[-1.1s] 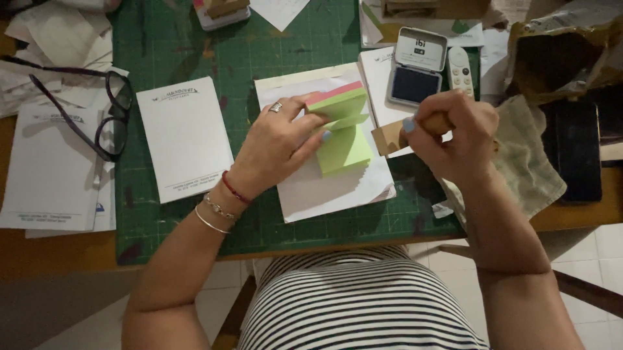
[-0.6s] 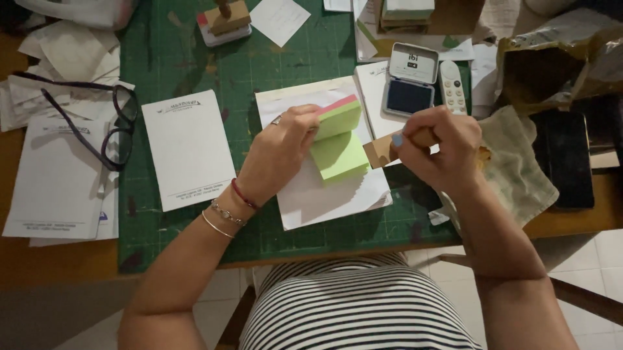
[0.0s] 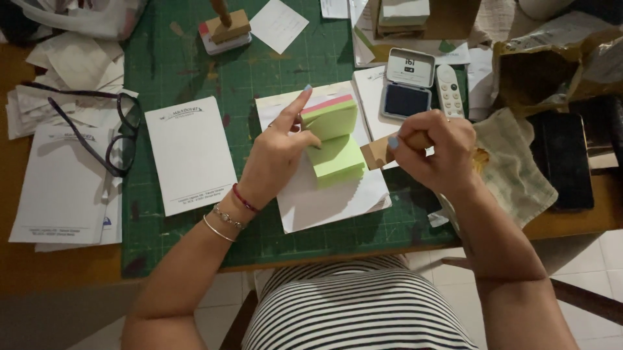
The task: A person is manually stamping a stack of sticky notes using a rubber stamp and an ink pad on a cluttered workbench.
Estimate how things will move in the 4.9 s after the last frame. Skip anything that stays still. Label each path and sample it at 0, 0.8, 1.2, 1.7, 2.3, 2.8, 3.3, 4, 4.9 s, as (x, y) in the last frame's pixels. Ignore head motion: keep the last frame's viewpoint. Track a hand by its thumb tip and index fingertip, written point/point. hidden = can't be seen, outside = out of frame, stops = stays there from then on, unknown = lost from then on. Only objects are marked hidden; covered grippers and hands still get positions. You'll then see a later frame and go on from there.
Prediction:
wooden-handled rubber stamp: (392, 150) (361, 162) (338, 166) (335, 165) (427, 94) (409, 95) (407, 95) (382, 173) (402, 188)
left hand: (309, 133)/(313, 144) (317, 151)/(323, 145) (318, 152)/(324, 145) (319, 149)/(328, 138) (321, 155)/(329, 133) (328, 183)/(331, 133) (323, 164)/(328, 134) (320, 149)/(332, 128) (310, 131)/(310, 133)
right hand: (402, 135)/(399, 133) (366, 150)/(367, 145) (337, 162)/(339, 153) (336, 161)/(341, 155) (434, 81)/(448, 82) (415, 89)/(427, 81) (414, 87)/(426, 79) (374, 167)/(344, 135) (397, 180)/(365, 169)

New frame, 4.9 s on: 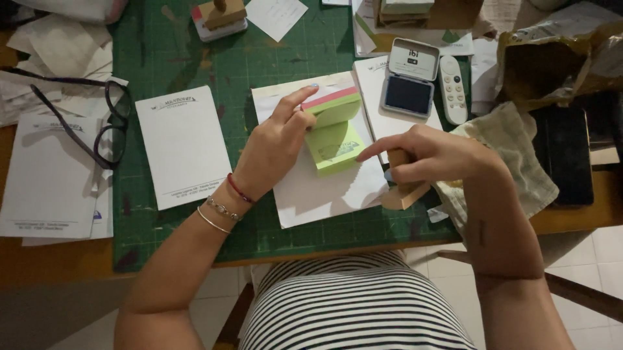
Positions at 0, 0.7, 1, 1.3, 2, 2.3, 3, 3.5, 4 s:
wooden-handled rubber stamp: (403, 183) (398, 176) (397, 175) (392, 177) (375, 164) (338, 161) (333, 158) (421, 101) (415, 88)
left hand: (309, 123)/(309, 124) (317, 138)/(314, 125) (312, 127)/(312, 123) (313, 130)/(318, 127) (316, 146)/(323, 139) (314, 145)/(323, 140) (317, 143)/(327, 139) (313, 142)/(333, 129) (326, 173)/(333, 133)
right hand: (399, 175)/(366, 162) (393, 171)/(352, 127) (392, 166)/(354, 122) (386, 169)/(353, 123) (372, 157)/(353, 134) (337, 160)/(344, 148) (332, 156)/(340, 146) (425, 92)/(435, 87) (420, 83)/(431, 72)

